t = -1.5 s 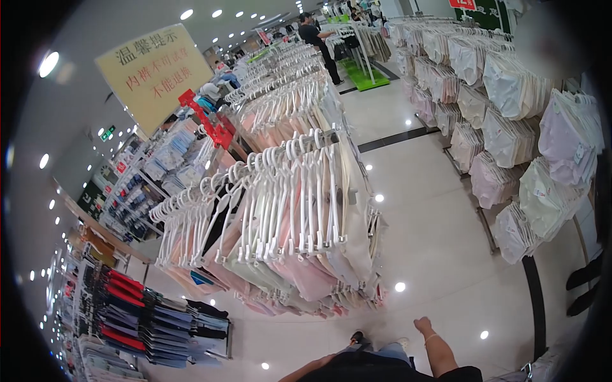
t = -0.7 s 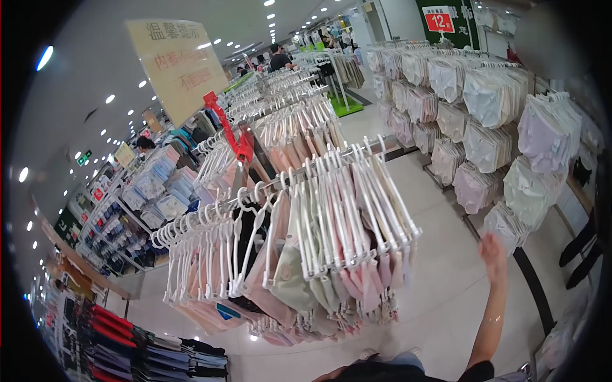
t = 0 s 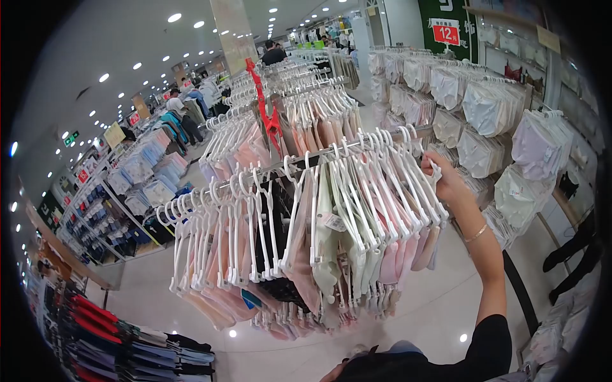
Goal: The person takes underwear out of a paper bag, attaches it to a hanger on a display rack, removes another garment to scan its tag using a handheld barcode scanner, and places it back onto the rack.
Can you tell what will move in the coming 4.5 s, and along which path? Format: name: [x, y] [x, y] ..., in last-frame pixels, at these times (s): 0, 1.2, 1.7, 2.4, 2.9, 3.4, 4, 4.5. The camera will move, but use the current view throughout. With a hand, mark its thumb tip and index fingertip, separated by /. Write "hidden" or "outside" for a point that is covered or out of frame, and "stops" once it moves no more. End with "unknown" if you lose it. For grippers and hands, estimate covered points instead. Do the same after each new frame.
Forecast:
white plastic clip hanger: [424, 157] [481, 310] [484, 312] [475, 313] [459, 312] [450, 329] [455, 332] [457, 342]
cream underwear with tag: [438, 210] [480, 302] [481, 310] [473, 307] [455, 315] [442, 320] [463, 305] [463, 303]
black and orange barcode scanner: hidden hidden hidden [437, 354] [479, 310] [475, 320] [422, 345] [439, 331]
right hand: [428, 154]/[429, 161] [459, 330]/[452, 330] [470, 333]/[463, 337] [461, 335]/[453, 338] [452, 340]/[448, 344] [446, 345]/[438, 343] [437, 348]/[426, 351] [439, 326]/[435, 330]

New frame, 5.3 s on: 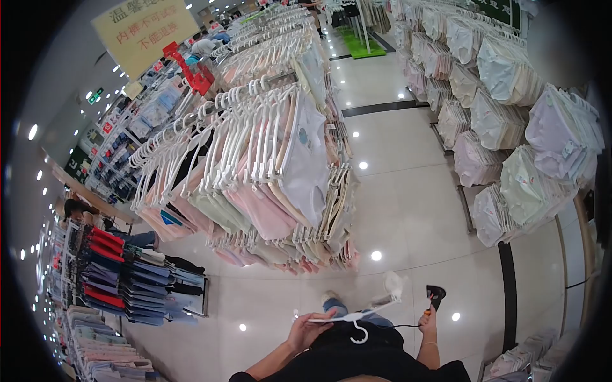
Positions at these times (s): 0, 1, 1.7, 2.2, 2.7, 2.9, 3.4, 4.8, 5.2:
white plastic clip hanger: [352, 317] [293, 270] [231, 288] [205, 286] [214, 305] [221, 319] [240, 309] [224, 275] [278, 289]
cream underwear with tag: [390, 288] [330, 244] [257, 272] [251, 314] [260, 330] [250, 335] [245, 312] [228, 304] [261, 296]
black and orange barcode scanner: [434, 297] [497, 208] [280, 250] [242, 303] [225, 353] [234, 366] [266, 358] [352, 353] [290, 328]
left hand: [309, 314]/[328, 316] [243, 300]/[256, 291] [211, 291]/[213, 293] [250, 294]/[248, 275] [271, 309]/[280, 306] [250, 308]/[261, 308] [234, 280]/[241, 279] [201, 294]/[210, 300] [264, 346]/[261, 332]
right hand: [433, 304]/[429, 314] [466, 258]/[470, 240] [264, 284]/[261, 274] [229, 301]/[230, 297] [224, 334]/[232, 327] [233, 349]/[245, 339] [256, 342]/[264, 335] [325, 340]/[335, 335] [269, 359]/[277, 336]

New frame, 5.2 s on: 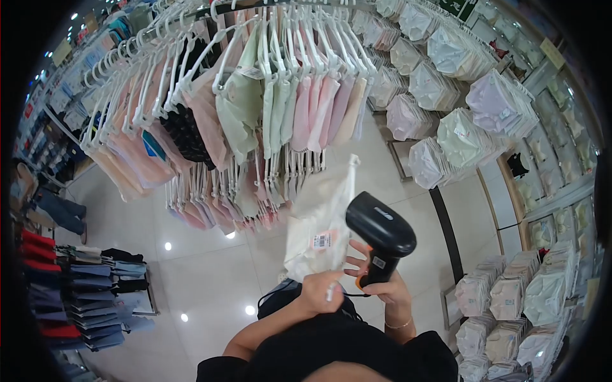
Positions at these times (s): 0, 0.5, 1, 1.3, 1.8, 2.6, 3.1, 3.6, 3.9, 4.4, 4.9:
white plastic clip hanger: [344, 205] [378, 225] [402, 220] [411, 237] [382, 248] [275, 224] [248, 233] [293, 263] [301, 287] [314, 274] [372, 228]
cream underwear with tag: [318, 224] [377, 234] [403, 224] [426, 252] [393, 265] [313, 226] [283, 241] [295, 302] [299, 289] [306, 275] [361, 238]
black and orange barcode scanner: [381, 239] [390, 219] [412, 204] [424, 205] [401, 193] [377, 259] [355, 238] [313, 253] [288, 272] [291, 269] [284, 297]
left hand: [340, 287]/[337, 268] [402, 276]/[393, 259] [420, 267]/[423, 245] [407, 241]/[392, 219] [378, 265]/[383, 259] [304, 227]/[299, 225] [270, 238]/[272, 240] [302, 285]/[302, 287] [307, 303]/[310, 297] [311, 290]/[319, 281] [374, 243]/[375, 238]
right hand: [368, 291]/[364, 259] [400, 261]/[394, 249] [427, 246]/[418, 232] [447, 242]/[431, 234] [411, 223]/[403, 217] [396, 282]/[387, 269] [353, 255]/[355, 252] [303, 264]/[305, 266] [296, 280]/[296, 281] [314, 255]/[310, 255] [383, 220]/[371, 218]

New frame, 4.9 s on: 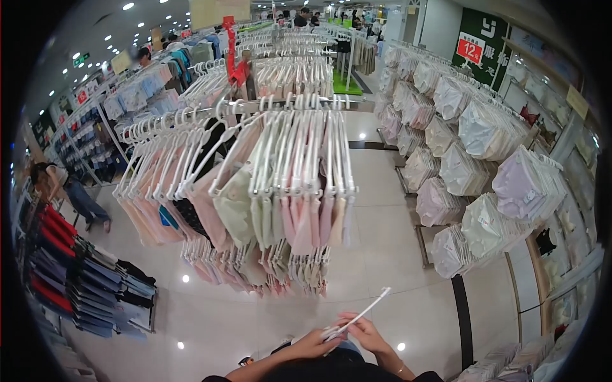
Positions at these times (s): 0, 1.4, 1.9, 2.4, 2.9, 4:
white plastic clip hanger: [342, 329] [435, 267] [477, 241] [395, 268] [278, 319] [219, 155]
cream underwear with tag: [330, 334] [351, 306] [347, 313] [322, 315] [270, 332] [277, 312]
left hand: [339, 342]/[345, 337] [413, 307]/[403, 308] [391, 311]/[389, 309] [357, 318]/[361, 316] [297, 326]/[298, 330] [250, 302]/[251, 311]
right hand: [353, 325]/[343, 320] [420, 294]/[412, 293] [478, 258]/[472, 260] [394, 332]/[389, 339] outside [227, 149]/[207, 158]

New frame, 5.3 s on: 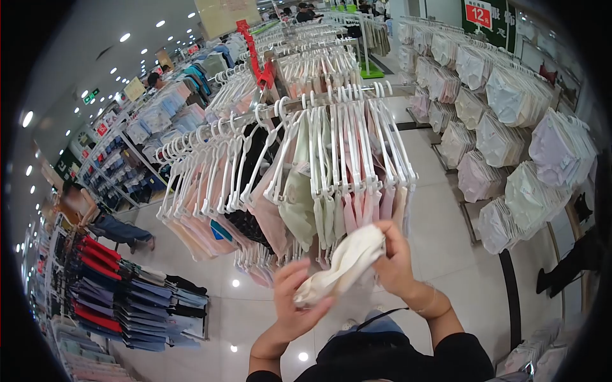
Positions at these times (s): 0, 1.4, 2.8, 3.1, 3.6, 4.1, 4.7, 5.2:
cream underwear with tag: [342, 265] [366, 133] hidden hidden hidden hidden hidden hidden
black and orange barcode scanner: hidden [322, 333] [355, 325] [370, 321] [409, 288] [487, 258] [418, 291] [401, 334]
left hand: [332, 296]/[307, 270] [320, 359]/[326, 359] [371, 350]/[372, 342] [393, 357]/[393, 352] [390, 367]/[394, 377] [392, 372]/[392, 377] [397, 369]/[394, 361] [399, 365]/[395, 362]
right hand: [365, 255]/[365, 231] [361, 329]/[357, 319] [373, 333]/[374, 338] [381, 312]/[382, 312] [446, 268]/[446, 269] [499, 245]/[494, 250] [468, 283]/[471, 292] [448, 320]/[457, 324]

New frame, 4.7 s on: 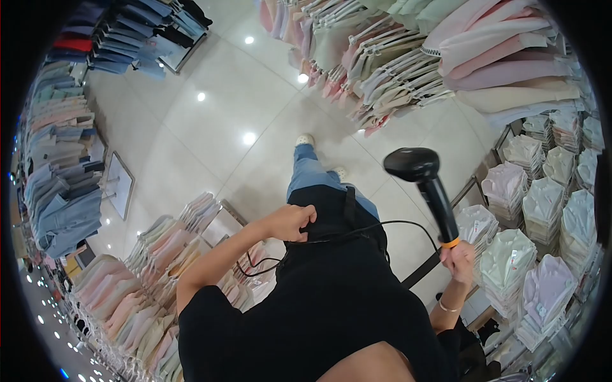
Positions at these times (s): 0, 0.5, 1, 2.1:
black and orange barcode scanner: [426, 186] [363, 206] [380, 195] [367, 173]
left hand: [305, 234]/[310, 222] [311, 231]/[311, 225] [289, 226]/[293, 227] [275, 261]/[270, 263]
right hand: [459, 250]/[444, 260] [408, 257]/[404, 270] [410, 231]/[402, 249] [414, 236]/[408, 247]

